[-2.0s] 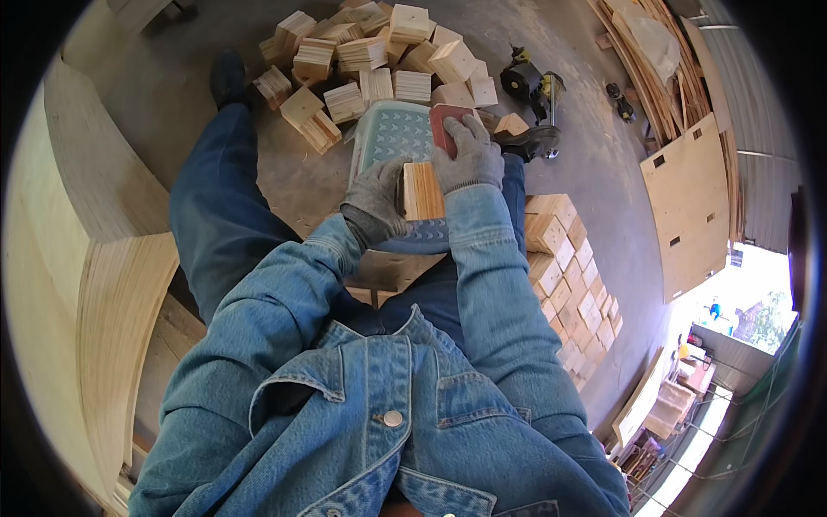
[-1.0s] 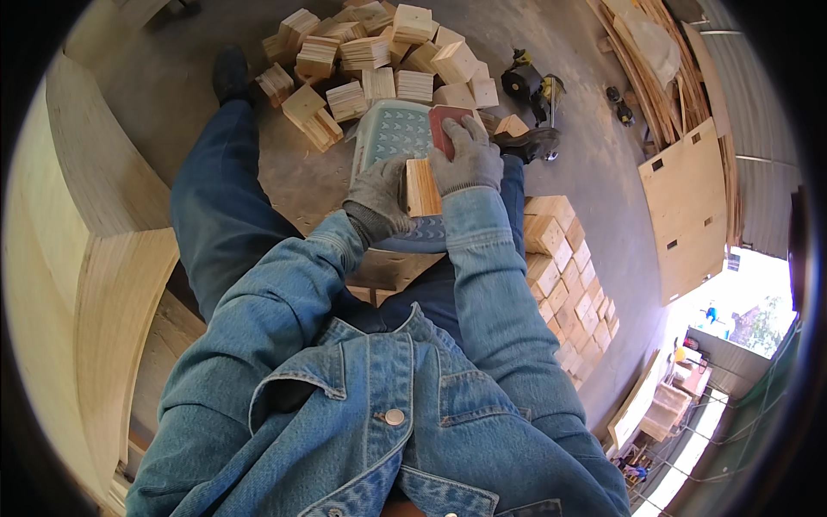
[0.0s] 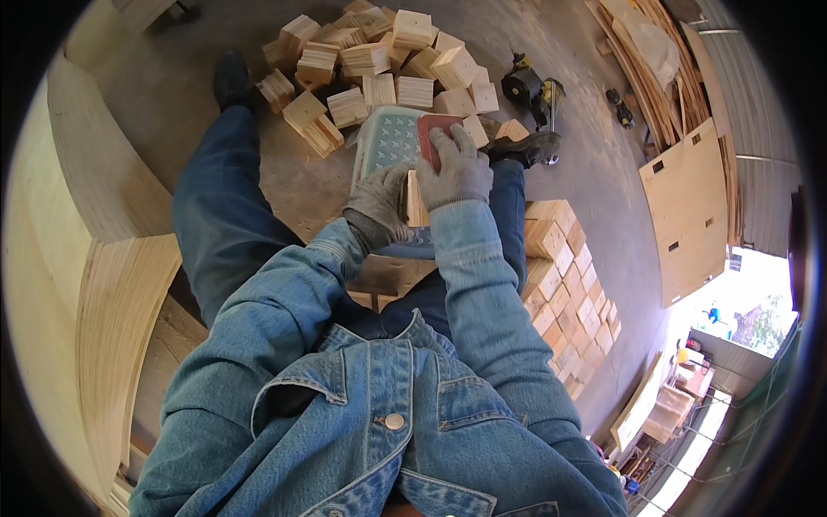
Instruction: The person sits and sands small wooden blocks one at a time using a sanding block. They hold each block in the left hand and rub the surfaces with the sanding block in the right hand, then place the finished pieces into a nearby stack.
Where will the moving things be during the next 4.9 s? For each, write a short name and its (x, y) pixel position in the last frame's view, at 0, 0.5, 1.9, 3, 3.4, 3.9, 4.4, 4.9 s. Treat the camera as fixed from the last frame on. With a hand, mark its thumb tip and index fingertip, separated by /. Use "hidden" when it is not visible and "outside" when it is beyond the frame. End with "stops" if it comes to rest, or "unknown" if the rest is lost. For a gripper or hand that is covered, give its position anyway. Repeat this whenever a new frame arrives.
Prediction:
layered wooden block: (421, 198) (427, 192) (419, 198) (417, 197) (428, 199) (421, 202) (421, 203) (420, 178)
red sanding block: (438, 140) (439, 243) (436, 196) (430, 194) (461, 149) (453, 213) (450, 215) (446, 231)
left hand: (422, 230)/(412, 166) (418, 226)/(410, 164) (417, 230)/(409, 168) (420, 231)/(410, 166) (414, 230)/(409, 170) (417, 241)/(397, 165) (409, 221)/(400, 167) (405, 218)/(404, 167)
right hand: (422, 165)/(435, 132) (424, 274)/(434, 239) (422, 227)/(432, 191) (418, 226)/(425, 190) (445, 170)/(464, 142) (444, 221)/(461, 199) (438, 223)/(458, 200) (437, 236)/(458, 211)

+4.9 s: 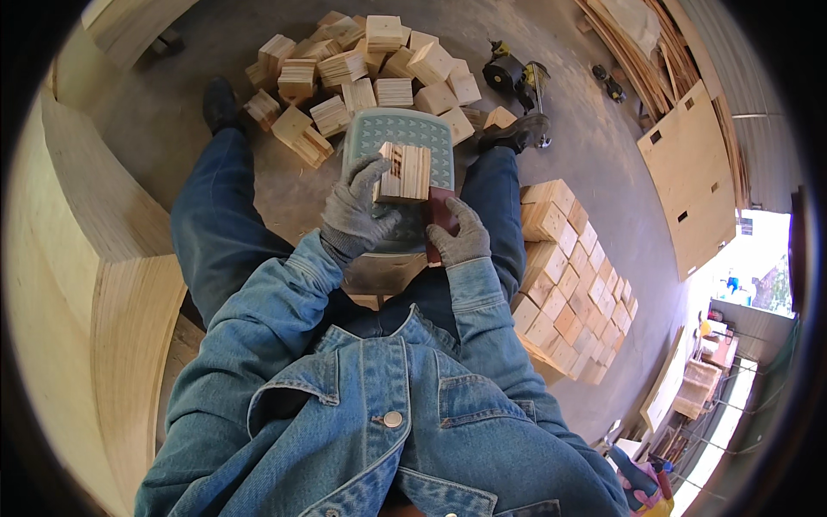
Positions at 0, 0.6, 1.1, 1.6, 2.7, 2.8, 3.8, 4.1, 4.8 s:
red sanding block: (439, 224) (434, 209) (429, 152) (430, 192) (415, 157) (415, 147) (419, 126) (430, 151) (422, 117)
left hand: (394, 214)/(385, 163) (402, 207)/(380, 145) (403, 210)/(384, 153) (404, 206)/(389, 146) (415, 206)/(396, 154) (415, 207)/(397, 155) (415, 212)/(395, 154) (414, 207)/(395, 152) (417, 208)/(400, 158)
right hand: (431, 229)/(450, 202) (422, 232)/(441, 194) (419, 174)/(430, 141) (416, 219)/(425, 175) (411, 187)/(414, 150) (409, 172)/(413, 136) (410, 148)/(417, 116) (415, 171)/(427, 135) (415, 138)/(424, 106)

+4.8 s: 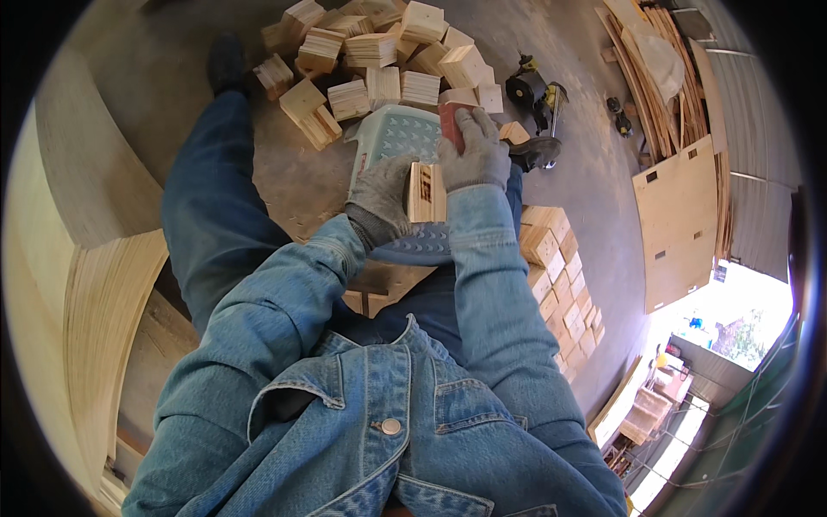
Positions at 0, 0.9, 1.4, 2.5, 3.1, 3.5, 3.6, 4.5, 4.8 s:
red sanding block: (456, 128) (437, 151) (425, 222) (435, 238) (441, 134) (434, 237) (432, 234) (435, 235) (434, 191)
right hand: (444, 148)/(460, 117) (423, 175)/(439, 140) (407, 251)/(421, 213) (414, 264)/(427, 227) (421, 154)/(437, 123) (414, 262)/(427, 225) (415, 262)/(427, 226) (417, 261)/(433, 224) (418, 212)/(432, 176)

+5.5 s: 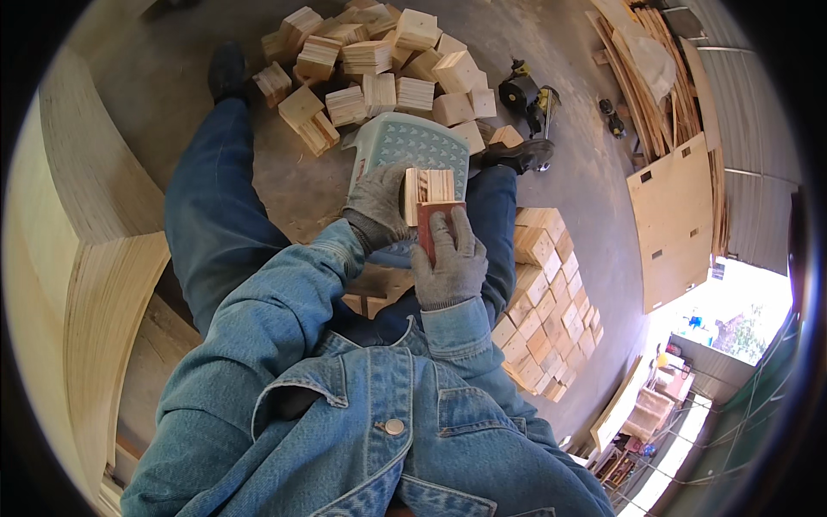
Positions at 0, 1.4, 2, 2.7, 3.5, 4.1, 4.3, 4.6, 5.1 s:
layered wooden block: (428, 191) (416, 198) (426, 194) (418, 197) (413, 197) (413, 194) (405, 202) (414, 215) (402, 217)
red sanding block: (441, 233) (443, 156) (443, 239) (450, 168) (435, 133) (467, 250) (453, 245) (439, 246) (435, 244)
left hand: (425, 220)/(412, 167) (421, 224)/(412, 171) (425, 222)/(417, 172) (420, 224)/(409, 167) (420, 223)/(411, 167) (406, 225)/(401, 167) (393, 232)/(388, 166) (397, 258)/(408, 186) (405, 253)/(382, 175)
right hand: (417, 250)/(436, 214) (429, 176)/(442, 142) (425, 264)/(441, 227) (432, 190)/(450, 153) (423, 158)/(440, 122) (455, 248)/(482, 224) (442, 245)/(467, 221) (428, 249)/(451, 225) (430, 249)/(451, 226)

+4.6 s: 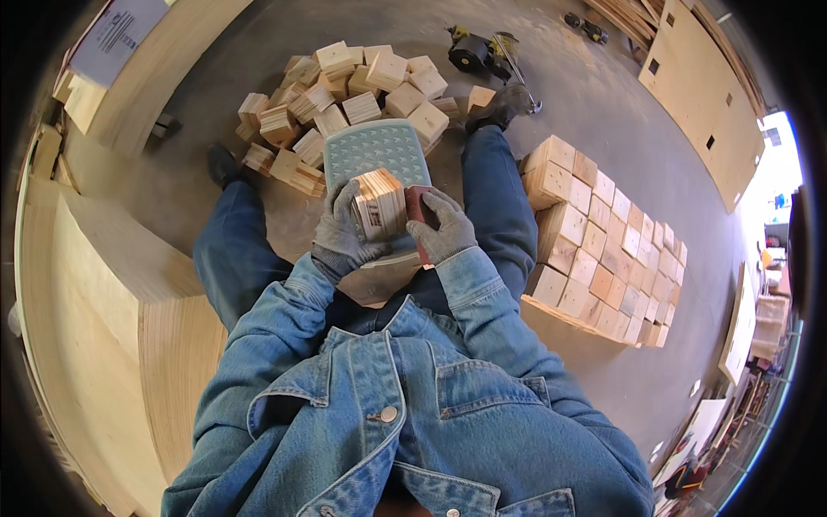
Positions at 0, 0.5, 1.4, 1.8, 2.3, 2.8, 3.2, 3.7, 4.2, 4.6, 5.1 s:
layered wooden block: (379, 203) (373, 210) (378, 197) (381, 193) (384, 193) (392, 192) (382, 192) (388, 194) (387, 187) (378, 199) (384, 187)
red sanding block: (421, 221) (419, 221) (401, 202) (374, 122) (423, 196) (388, 125) (400, 191) (373, 143) (395, 206) (366, 160) (391, 198)
left hand: (387, 247)/(355, 182) (385, 238)/(343, 185) (388, 225)/(360, 176) (395, 223)/(366, 176) (388, 219)/(362, 176) (397, 225)/(369, 178) (393, 216)/(371, 178) (398, 217)/(368, 176) stops
right hand: (410, 228)/(426, 198) (414, 227)/(428, 199) (397, 230)/(394, 196) (374, 139)/(379, 110) (414, 186)/(423, 166) (376, 121)/(383, 97) (399, 217)/(398, 180) (371, 164)/(369, 133) (390, 231)/(386, 197) (362, 182)/(361, 153) (383, 222)/(381, 188)

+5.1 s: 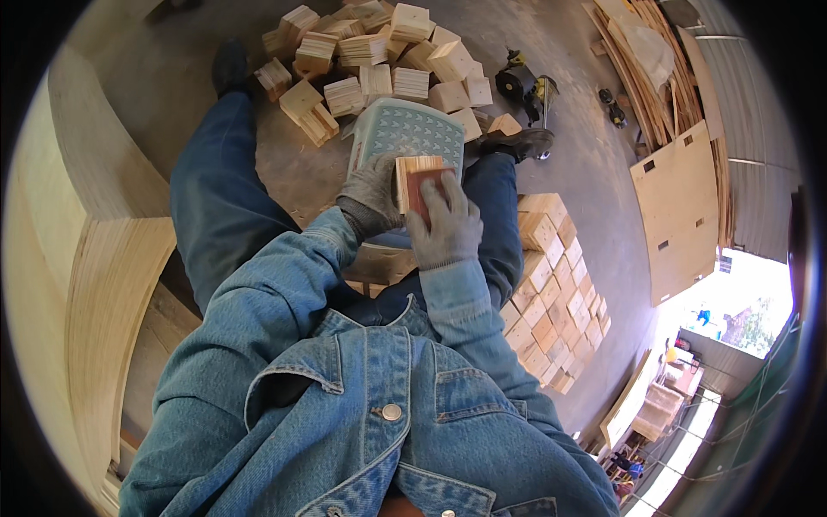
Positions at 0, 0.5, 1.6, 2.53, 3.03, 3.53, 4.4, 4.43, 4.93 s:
layered wooden block: (416, 178) (415, 185) (420, 185) (399, 187) (408, 182) (417, 176) (420, 180) (420, 182) (402, 192)
red sanding block: (430, 198) (439, 155) (444, 128) (417, 166) (407, 182) (408, 206) (433, 218) (436, 224) (417, 148)
right hand: (412, 217)/(424, 183) (427, 172)/(440, 142) (430, 146)/(442, 117) (401, 190)/(410, 154) (389, 208)/(399, 172) (394, 234)/(404, 196) (412, 237)/(426, 204) (414, 245)/(427, 212) (401, 169)/(410, 138)

